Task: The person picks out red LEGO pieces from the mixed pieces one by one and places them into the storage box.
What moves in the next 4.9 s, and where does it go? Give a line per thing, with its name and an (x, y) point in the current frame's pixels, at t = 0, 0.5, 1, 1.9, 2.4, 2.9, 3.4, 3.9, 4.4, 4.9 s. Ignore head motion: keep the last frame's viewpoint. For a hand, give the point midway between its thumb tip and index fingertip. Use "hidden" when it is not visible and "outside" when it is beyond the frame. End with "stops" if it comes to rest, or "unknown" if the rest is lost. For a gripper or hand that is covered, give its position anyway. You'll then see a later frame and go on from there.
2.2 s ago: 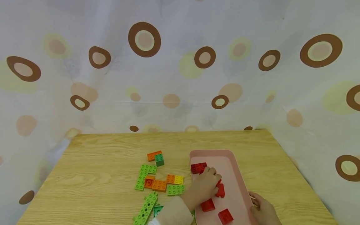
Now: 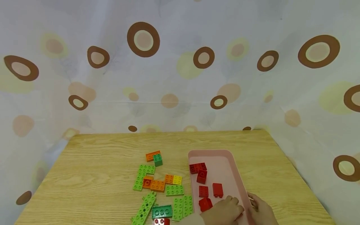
red LEGO brick: (162, 222) hidden hidden outside outside (172, 221) (185, 211) (206, 204) (222, 195) (231, 192)
left hand: (243, 215) (220, 203) (189, 216) (177, 224) (178, 222) (182, 218) (192, 209) (212, 204) (227, 196) (235, 192)

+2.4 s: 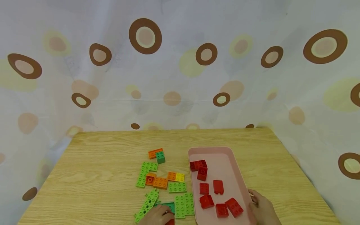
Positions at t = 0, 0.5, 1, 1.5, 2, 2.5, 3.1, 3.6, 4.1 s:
red LEGO brick: (170, 222) (175, 218) (187, 208) (209, 201) (225, 193) (234, 190) (237, 185) hidden hidden
left hand: (181, 219) (185, 215) (195, 206) (215, 202) (230, 194) (238, 189) stops

